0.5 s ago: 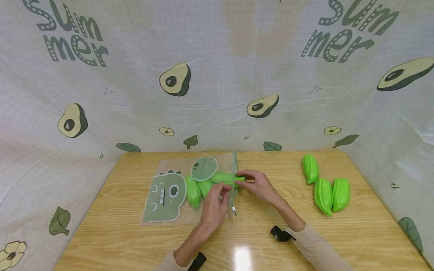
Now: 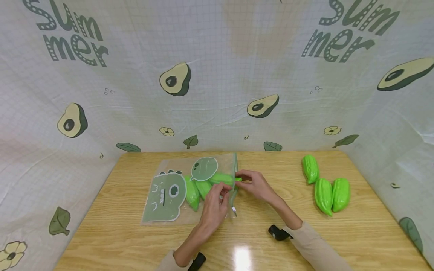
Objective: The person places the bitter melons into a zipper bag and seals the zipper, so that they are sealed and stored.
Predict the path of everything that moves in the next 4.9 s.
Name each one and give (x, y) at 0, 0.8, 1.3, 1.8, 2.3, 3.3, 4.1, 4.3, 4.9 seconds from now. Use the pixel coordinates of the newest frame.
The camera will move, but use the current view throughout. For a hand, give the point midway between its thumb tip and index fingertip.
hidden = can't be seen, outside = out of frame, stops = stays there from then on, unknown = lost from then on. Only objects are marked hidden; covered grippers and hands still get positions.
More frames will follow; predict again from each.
green bitter melon: (223, 179) (219, 180) (216, 181) (213, 181) (208, 182) hidden (209, 182) stops
right hand: (236, 181) (232, 181) (229, 181) (228, 182) (226, 182) unknown

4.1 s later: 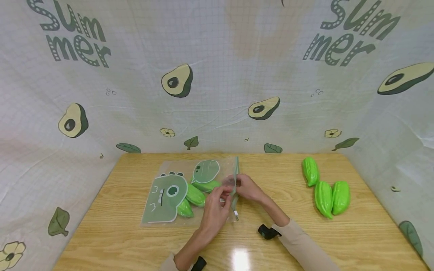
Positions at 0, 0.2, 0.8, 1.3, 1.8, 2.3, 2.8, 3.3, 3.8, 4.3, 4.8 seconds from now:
right hand: (230, 187) (231, 186) (237, 186) (245, 185) (254, 185) (263, 187) (274, 188) (282, 191) (292, 192) (305, 192) (316, 194)

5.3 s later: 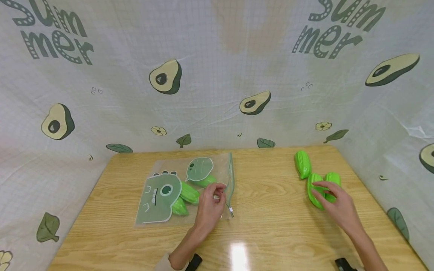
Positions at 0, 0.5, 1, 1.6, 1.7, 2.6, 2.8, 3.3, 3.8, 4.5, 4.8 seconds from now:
right hand: (318, 191) (318, 196) (316, 199) (314, 203) (315, 202) (318, 200) stops

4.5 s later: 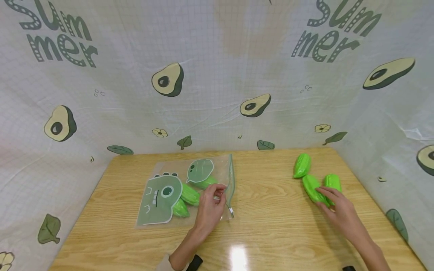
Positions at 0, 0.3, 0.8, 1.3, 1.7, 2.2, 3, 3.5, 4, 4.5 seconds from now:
green bitter melon: (314, 190) (310, 191) (305, 193) (286, 195) (286, 196) (286, 195) (283, 193) (278, 189) (273, 185) (265, 181)
right hand: (321, 199) (320, 200) (318, 200) (317, 200) (301, 204) (294, 203) (294, 200) (289, 195) (284, 191) (276, 187)

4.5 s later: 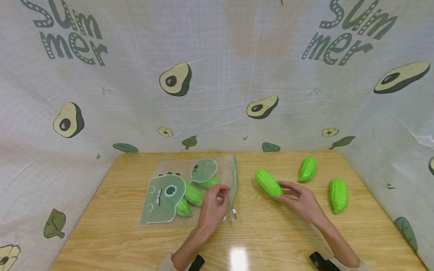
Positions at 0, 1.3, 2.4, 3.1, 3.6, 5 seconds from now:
green bitter melon: (269, 184) (249, 180) (238, 179) (232, 180) (227, 180) (218, 179)
right hand: (281, 191) (258, 188) (247, 184) (240, 183) (236, 184) (231, 183)

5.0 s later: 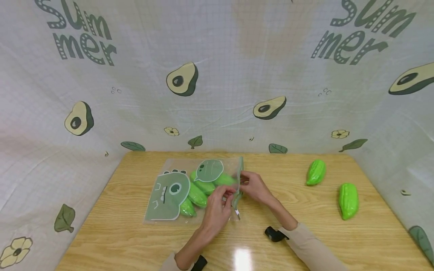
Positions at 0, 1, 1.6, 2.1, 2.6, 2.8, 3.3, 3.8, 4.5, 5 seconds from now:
green bitter melon: (223, 179) (217, 180) stops
right hand: (236, 184) (231, 182) (229, 182) (234, 183) (239, 183) (240, 182) (248, 180) (259, 179) (274, 177) (283, 177)

